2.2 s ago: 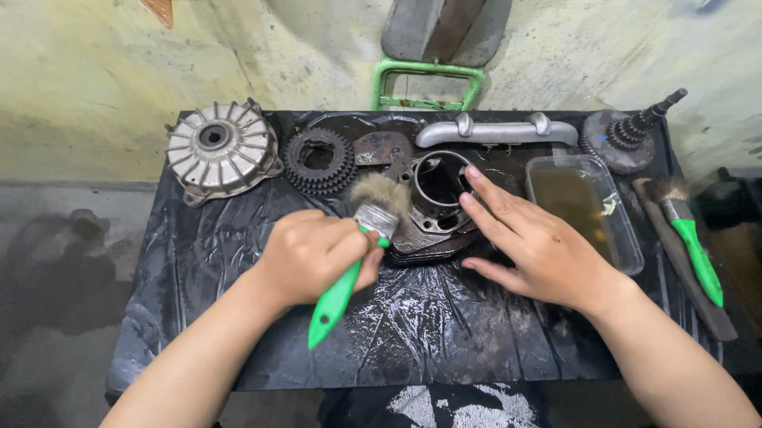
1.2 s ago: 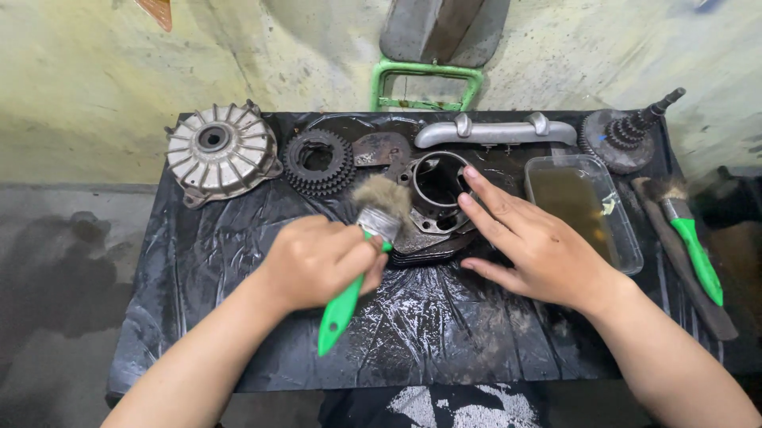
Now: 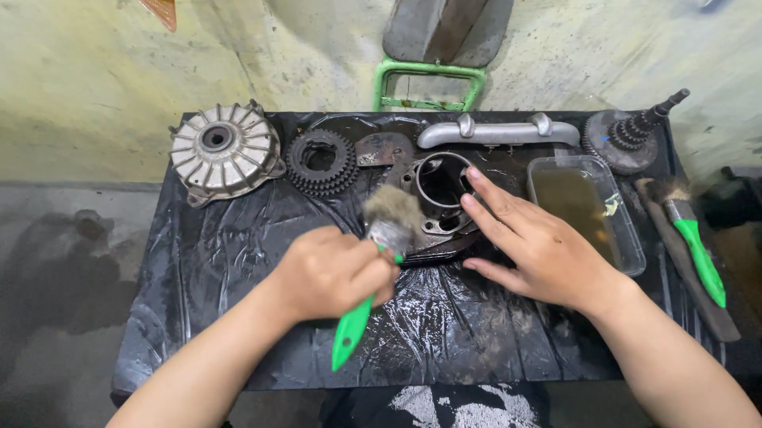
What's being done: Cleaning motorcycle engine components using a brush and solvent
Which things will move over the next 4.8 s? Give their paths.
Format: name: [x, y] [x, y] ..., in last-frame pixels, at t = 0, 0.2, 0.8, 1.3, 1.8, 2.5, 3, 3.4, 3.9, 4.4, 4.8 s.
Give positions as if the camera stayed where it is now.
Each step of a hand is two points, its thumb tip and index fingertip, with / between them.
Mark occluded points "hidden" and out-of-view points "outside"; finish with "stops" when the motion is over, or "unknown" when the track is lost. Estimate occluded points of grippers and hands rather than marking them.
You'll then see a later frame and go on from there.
green-handled paintbrush: [373, 272] [372, 276] [346, 244] [350, 248] [355, 252] [357, 252] [345, 240] [354, 250] [359, 254] [362, 259] [389, 295]
left hand: [394, 270]/[371, 276] [392, 268]/[370, 273] [366, 235]/[357, 234] [368, 238]/[365, 239] [376, 245]/[373, 245] [374, 237]/[353, 249] [360, 223]/[340, 236] [371, 240]/[367, 241] [376, 244]/[359, 250] [380, 246]/[363, 253] [414, 285]/[378, 299]

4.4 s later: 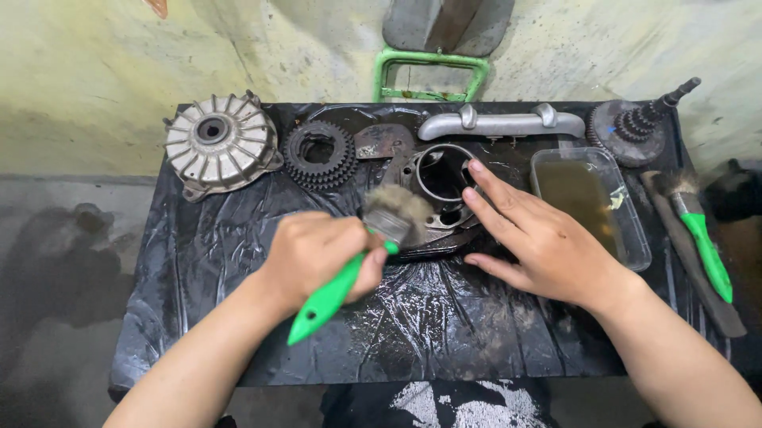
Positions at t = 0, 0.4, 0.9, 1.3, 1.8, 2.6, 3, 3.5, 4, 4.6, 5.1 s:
green-handled paintbrush: [360, 258] [388, 296] [385, 294] [370, 271] [371, 266] [358, 248] [374, 272] [375, 272] [377, 276] [364, 256] [376, 271]
left hand: [379, 245]/[361, 252] [413, 285]/[376, 300] [414, 291]/[379, 296] [392, 264]/[365, 273] [392, 259]/[364, 268] [374, 239]/[352, 241] [396, 267]/[370, 267] [398, 269]/[364, 272] [404, 278]/[380, 271] [382, 246]/[352, 253] [399, 265]/[370, 268]

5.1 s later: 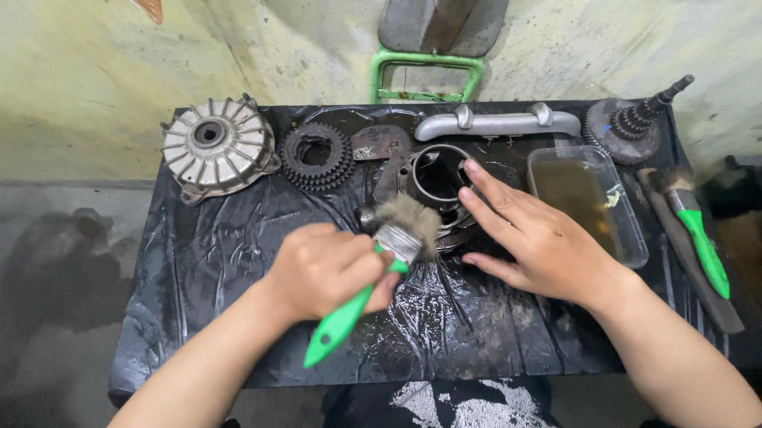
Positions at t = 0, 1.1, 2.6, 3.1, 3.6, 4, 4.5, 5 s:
green-handled paintbrush: [371, 275] [357, 261] [348, 263] [343, 258] [362, 274] [386, 299] [382, 299] [384, 307]
left hand: [394, 268]/[365, 272] [374, 245]/[345, 261] [368, 249]/[341, 259] [361, 244]/[334, 257] [381, 263]/[353, 272] [409, 289]/[379, 294] [410, 294]/[384, 292] [409, 302]/[377, 307]

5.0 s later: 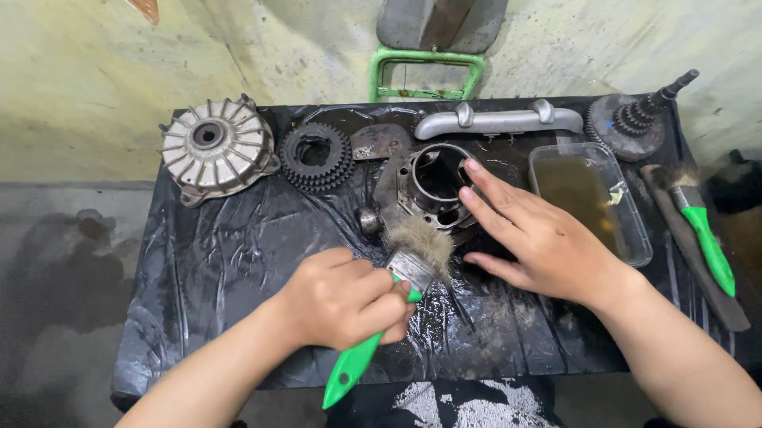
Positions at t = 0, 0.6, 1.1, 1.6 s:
green-handled paintbrush: [386, 306] [371, 280] [366, 278] [366, 288]
left hand: [411, 301]/[379, 305] [391, 270]/[361, 280] [384, 267]/[357, 279] [388, 278]/[355, 290]

